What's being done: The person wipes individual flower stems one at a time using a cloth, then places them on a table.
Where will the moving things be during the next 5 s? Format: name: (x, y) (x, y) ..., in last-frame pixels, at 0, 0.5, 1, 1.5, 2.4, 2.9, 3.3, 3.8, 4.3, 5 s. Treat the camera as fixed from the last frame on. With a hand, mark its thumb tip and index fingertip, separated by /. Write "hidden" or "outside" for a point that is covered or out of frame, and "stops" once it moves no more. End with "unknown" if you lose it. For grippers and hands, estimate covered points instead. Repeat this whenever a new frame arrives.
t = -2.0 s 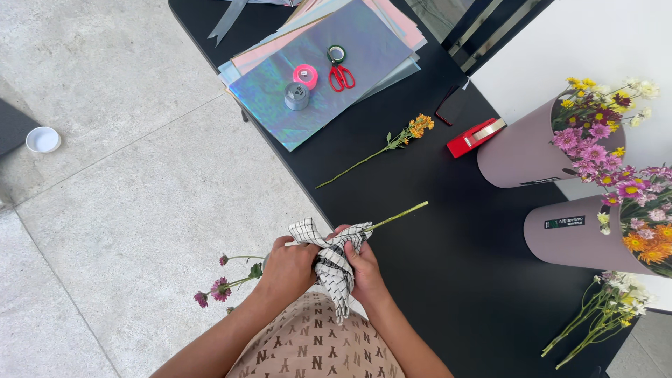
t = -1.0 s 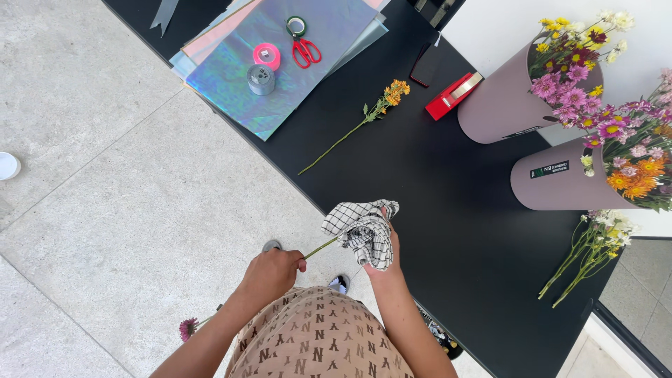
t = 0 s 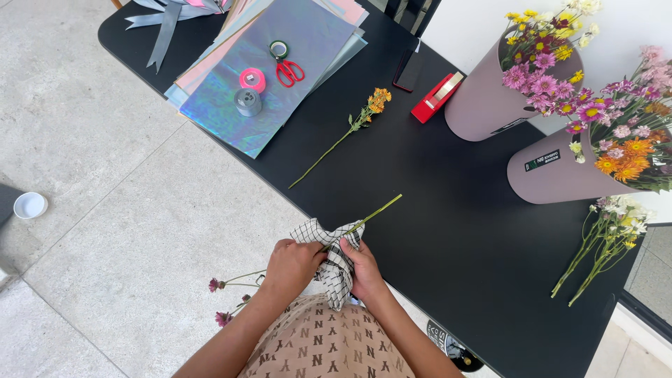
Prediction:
purple flower stem: (304, 255) (317, 249) (321, 253) (309, 262) (327, 242) (313, 252) (300, 251) (299, 240) (301, 221) (308, 216)
black and white checkered cloth: (332, 258) (341, 246) (359, 241) (391, 235) (345, 248) (366, 236) (399, 225) (343, 235) (337, 261) (329, 263)
left hand: (322, 257)/(317, 256) (313, 255)/(322, 252) (307, 264)/(320, 264) (312, 266)/(322, 268) (321, 254)/(332, 250) (304, 258)/(314, 258) (292, 257)/(305, 255) (311, 245)/(315, 243) (315, 251)/(323, 241) (316, 228)/(317, 221)
right hand: (341, 238)/(340, 231) (351, 227)/(350, 223) (375, 222)/(374, 219) (411, 219)/(407, 218) (351, 233)/(354, 226) (382, 219)/(384, 215) (418, 213)/(418, 208) (339, 254)/(339, 228) (331, 260)/(340, 235) (315, 255)/(316, 233)

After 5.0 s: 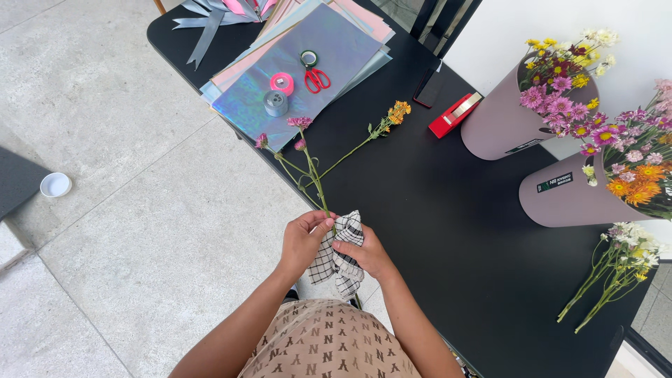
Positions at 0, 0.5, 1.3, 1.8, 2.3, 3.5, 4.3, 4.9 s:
purple flower stem: (326, 208) (295, 184) (284, 171) (319, 189) (286, 175) (304, 170) (259, 146) (240, 140)
black and white checkered cloth: (341, 254) (344, 267) (373, 229) (337, 246) (335, 258) (310, 225) (307, 258) (320, 234)
left hand: (333, 219)/(334, 214) (302, 189)/(305, 186) (293, 176)/(293, 176) (325, 196)/(326, 194) (288, 178)/(293, 176) (305, 177)/(309, 171) (267, 159)/(277, 164) (247, 154)/(258, 158)
right hand: (329, 245)/(332, 225) (337, 261)/(340, 243) (379, 223)/(389, 205) (332, 227)/(331, 214) (327, 242)/(325, 227) (300, 205)/(305, 194) (302, 239)/(304, 230) (341, 231)/(343, 223)

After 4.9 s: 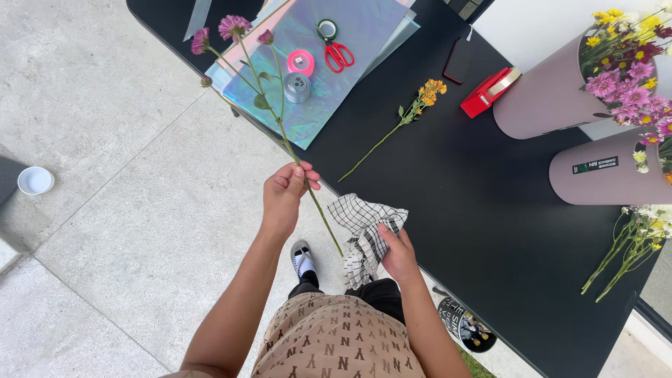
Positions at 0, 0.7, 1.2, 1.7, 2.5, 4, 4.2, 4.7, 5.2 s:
purple flower stem: (290, 150) (312, 163) (304, 165) (280, 164) (319, 148) (351, 156) (328, 153) (378, 171) (383, 175)
black and white checkered cloth: (364, 234) (350, 265) (359, 262) (381, 234) (372, 255) (401, 239) (405, 246) (408, 211) (411, 226)
left hand: (299, 166)/(311, 168) (331, 188)/(331, 183) (323, 184)/(324, 179) (300, 184)/(304, 179) (331, 167)/(341, 168) (360, 167)/(373, 168) (339, 165)/(353, 166) (381, 180)/(397, 180) (386, 185)/(399, 185)
right hand: (387, 231)/(387, 220) (343, 240)/(348, 228) (356, 241)/(355, 227) (393, 218)/(391, 206) (362, 234)/(355, 224) (390, 216)/(380, 208) (392, 224)/(390, 229) (406, 193)/(396, 179) (397, 198)/(387, 186)

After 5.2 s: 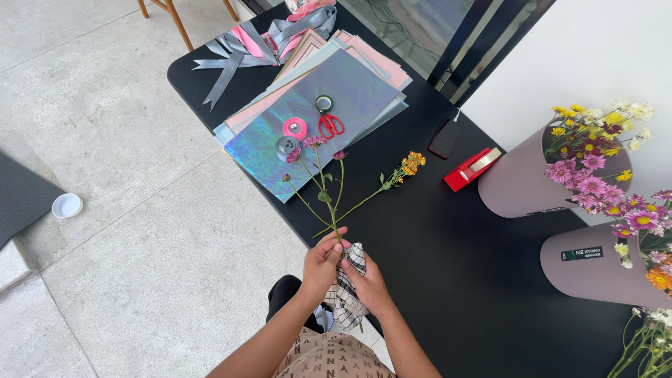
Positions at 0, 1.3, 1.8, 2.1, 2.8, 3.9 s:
purple flower stem: (337, 235) (331, 229) (320, 248) (314, 256) (312, 265) (313, 261)
black and white checkered cloth: (348, 289) (405, 276) stops
left hand: (339, 245)/(351, 247) (326, 245)/(338, 250) (310, 266)/(323, 275) (306, 273)/(317, 281) (306, 274)/(318, 287) (307, 274)/(319, 281)
right hand: (344, 259)/(340, 246) (361, 255)/(360, 243) (322, 248)/(323, 242) (319, 252)/(318, 250) (322, 266)/(320, 268) (321, 265)/(320, 255)

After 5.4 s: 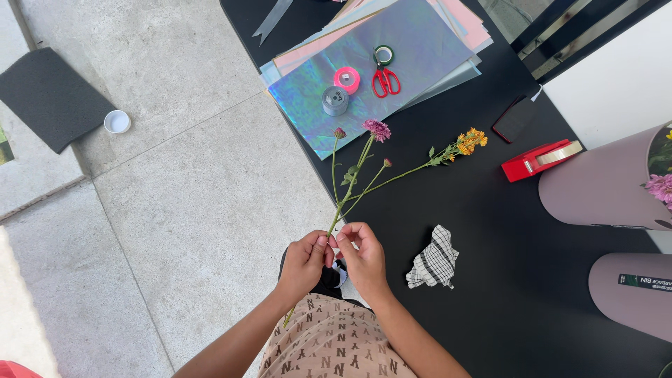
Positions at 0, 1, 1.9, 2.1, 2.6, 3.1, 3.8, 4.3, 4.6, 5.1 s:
purple flower stem: (333, 225) (312, 222) (247, 171) (239, 169) (251, 161) (252, 165) (306, 157) (313, 162) (309, 161) (300, 163)
black and white checkered cloth: (434, 260) (434, 260) (434, 260) (434, 260) (434, 260) (434, 260) (342, 264) (327, 272) (335, 272) (341, 284)
left hand: (324, 235)/(337, 248) (304, 232)/(317, 244) (250, 178)/(264, 186) (245, 174)/(258, 177) (259, 171)/(273, 171) (269, 177)/(271, 171) (321, 180)/(325, 177) (331, 210)/(342, 207) (331, 208)/(341, 207) (314, 185)/(329, 185)
right hand: (340, 235)/(340, 234) (317, 228)/(311, 228) (330, 250)/(322, 257) (369, 243)/(371, 242) (332, 250)/(330, 244) (408, 237)/(414, 246) (342, 249)/(347, 221) (332, 238)/(331, 227) (340, 241)/(335, 243) (342, 250)/(332, 247)

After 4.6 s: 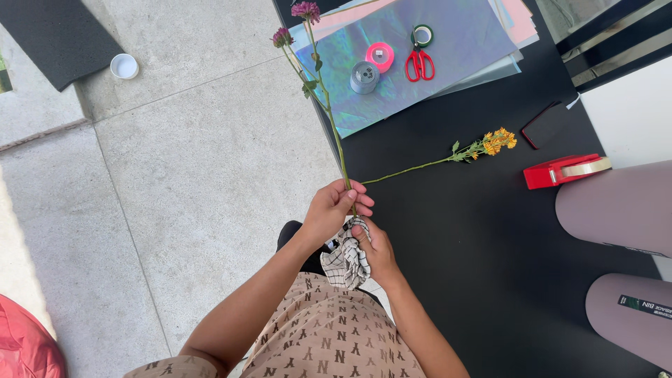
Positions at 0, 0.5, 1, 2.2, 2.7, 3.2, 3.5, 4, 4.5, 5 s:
purple flower stem: (337, 139) (330, 139) (290, 123) (349, 163) (326, 156) (329, 145) (327, 144) (350, 161) (342, 150) (337, 144)
black and white checkered cloth: (346, 256) (350, 269) (357, 262) (340, 255) (344, 271) (346, 277) (354, 280) (354, 243) (354, 247) (367, 257)
left hand: (353, 191)/(363, 191) (342, 165)/(356, 166) (307, 142)/(319, 145) (356, 181)/(356, 180) (334, 167)/(338, 168) (336, 158)/(337, 161) (334, 152)/(335, 156) (359, 172)/(357, 174) (350, 171)/(356, 170) (349, 164)/(352, 161)
right hand: (356, 226)/(349, 226) (356, 235)/(344, 230) (381, 237)/(371, 232) (329, 251)/(342, 216) (341, 249)/(346, 240) (341, 256)/(355, 232) (349, 258)/(363, 239) (342, 237)/(358, 208) (345, 229)/(352, 217) (360, 236)/(364, 233)

